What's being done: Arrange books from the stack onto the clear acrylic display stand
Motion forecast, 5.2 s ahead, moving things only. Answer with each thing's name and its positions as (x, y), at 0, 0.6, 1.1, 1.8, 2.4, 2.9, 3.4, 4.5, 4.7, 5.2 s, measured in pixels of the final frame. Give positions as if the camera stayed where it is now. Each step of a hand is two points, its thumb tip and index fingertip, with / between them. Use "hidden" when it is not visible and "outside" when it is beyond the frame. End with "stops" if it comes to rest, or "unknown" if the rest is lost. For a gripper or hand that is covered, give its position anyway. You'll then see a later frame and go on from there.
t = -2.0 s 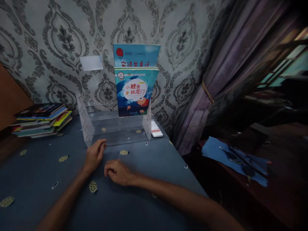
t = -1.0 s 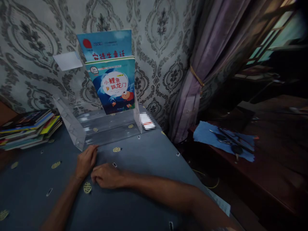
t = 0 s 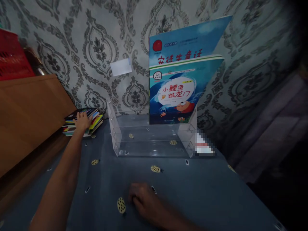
dark blue glossy book with white Chinese title: (81, 114) (80, 116) (81, 116) (79, 122) (76, 134) (81, 146) (83, 163) (98, 201) (107, 221) outside
left hand: (92, 116)/(87, 112) (90, 122)/(85, 120) (84, 124)/(83, 120) (86, 133)/(84, 122) (81, 145)/(83, 134) (83, 156)/(89, 146) (78, 173)/(88, 162) (101, 175)/(103, 165) (113, 190)/(115, 175) (151, 201)/(152, 183)
right hand: (137, 200)/(129, 205) (137, 198)/(130, 205) (137, 199)/(130, 205) (136, 197)/(130, 205) (134, 196)/(130, 206) (135, 196)/(129, 206) (135, 197)/(129, 207) (137, 189)/(132, 196) (142, 186)/(137, 191) (173, 182)/(167, 184)

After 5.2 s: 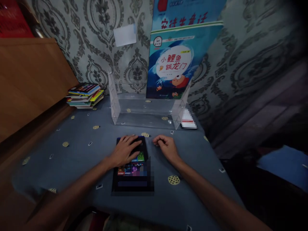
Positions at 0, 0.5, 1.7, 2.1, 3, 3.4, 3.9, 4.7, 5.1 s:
dark blue glossy book with white Chinese title: (132, 164) (162, 160) (163, 159) (164, 160) (163, 160) (163, 161) (162, 160) (164, 158) (162, 154)
left hand: (139, 152)/(142, 142) (168, 148)/(171, 141) (145, 136)/(151, 134) (146, 137)/(153, 135) (160, 141)/(161, 138) (172, 146)/(174, 140) (176, 150)/(176, 140) (179, 200)/(188, 171) (180, 185)/(187, 168)
right hand: (158, 142)/(153, 143) (181, 135)/(177, 136) (182, 137)/(175, 131) (169, 141)/(161, 133) (177, 136)/(171, 133) (179, 135)/(173, 133) stops

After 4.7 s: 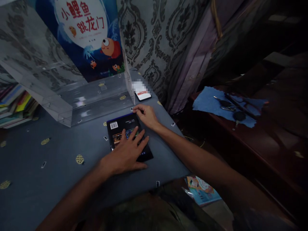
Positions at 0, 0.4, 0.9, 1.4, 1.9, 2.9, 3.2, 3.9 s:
dark blue glossy book with white Chinese title: (129, 138) (126, 134) (125, 131) (126, 131) (125, 129) (122, 131) (123, 132) (119, 147)
left hand: (147, 166)/(150, 138) (146, 154)/(148, 136) (145, 149)/(147, 133) (144, 145)/(147, 134) (142, 143)/(147, 135) (131, 151)/(135, 143) (111, 133)/(108, 124) (110, 131)/(114, 124)
right hand: (136, 110)/(131, 110) (137, 110)/(132, 109) (135, 110)/(130, 110) (135, 111)/(130, 111) (137, 116)/(131, 116) (146, 138)/(138, 138) (146, 139)/(139, 138) (121, 180)/(112, 180)

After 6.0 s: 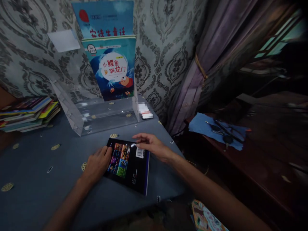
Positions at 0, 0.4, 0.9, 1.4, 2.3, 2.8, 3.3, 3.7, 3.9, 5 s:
dark blue glossy book with white Chinese title: (126, 164) (110, 161) (116, 154) (112, 151) (114, 153) (115, 153) (115, 152) (114, 152) stops
left hand: (109, 152)/(111, 154) (105, 146)/(104, 154) (102, 146)/(102, 141) unknown
right hand: (136, 145)/(133, 139) (112, 180)/(100, 168) (104, 188)/(101, 166) (131, 135)/(126, 131) (133, 133)/(128, 132) (134, 133)/(128, 132) (134, 133)/(128, 131) (134, 133)/(128, 131) (134, 133)/(128, 132) (135, 137)/(127, 131)

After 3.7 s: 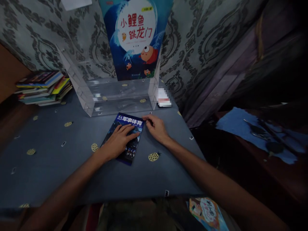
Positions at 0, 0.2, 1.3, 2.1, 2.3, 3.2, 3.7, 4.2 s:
dark blue glossy book with white Chinese title: (123, 138) (122, 138) (122, 137) (117, 137) stops
left hand: (124, 138)/(140, 134) (125, 141)/(139, 136) (133, 159)/(131, 147) (136, 139)/(142, 130) (136, 139)/(142, 130) (89, 149)/(96, 141) (90, 151)/(98, 142) (95, 163)/(104, 154)
right hand: (147, 122)/(141, 119) (147, 122)/(140, 119) (148, 126)/(140, 118) (149, 129)/(139, 126) (148, 130)/(138, 126) (118, 150)/(109, 155) (106, 164)/(102, 166) (107, 168)/(103, 167)

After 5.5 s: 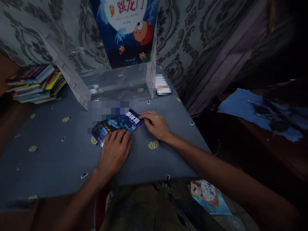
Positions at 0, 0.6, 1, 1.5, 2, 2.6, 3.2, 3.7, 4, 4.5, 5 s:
dark blue glossy book with white Chinese title: (118, 127) (116, 126) (117, 126) (117, 125) (119, 128) (124, 131) (125, 133) (125, 133) (126, 134) (126, 134) (129, 135)
left hand: (129, 139)/(130, 132) (133, 127)/(131, 127) (134, 128)/(132, 127) (120, 133)/(121, 126) (106, 126)/(106, 124) (109, 128)/(108, 130) (116, 118)/(117, 112) (122, 115)/(124, 110) (132, 117)/(136, 111) (132, 116)/(137, 111) (132, 115)/(135, 109)
right hand: (145, 119)/(137, 119) (150, 114)/(142, 106) (148, 118)/(139, 109) (138, 127)/(132, 125) (111, 167)/(112, 163) (130, 146)/(130, 149) (130, 130)/(129, 119) (135, 118)/(133, 111) (139, 116)/(134, 109) stops

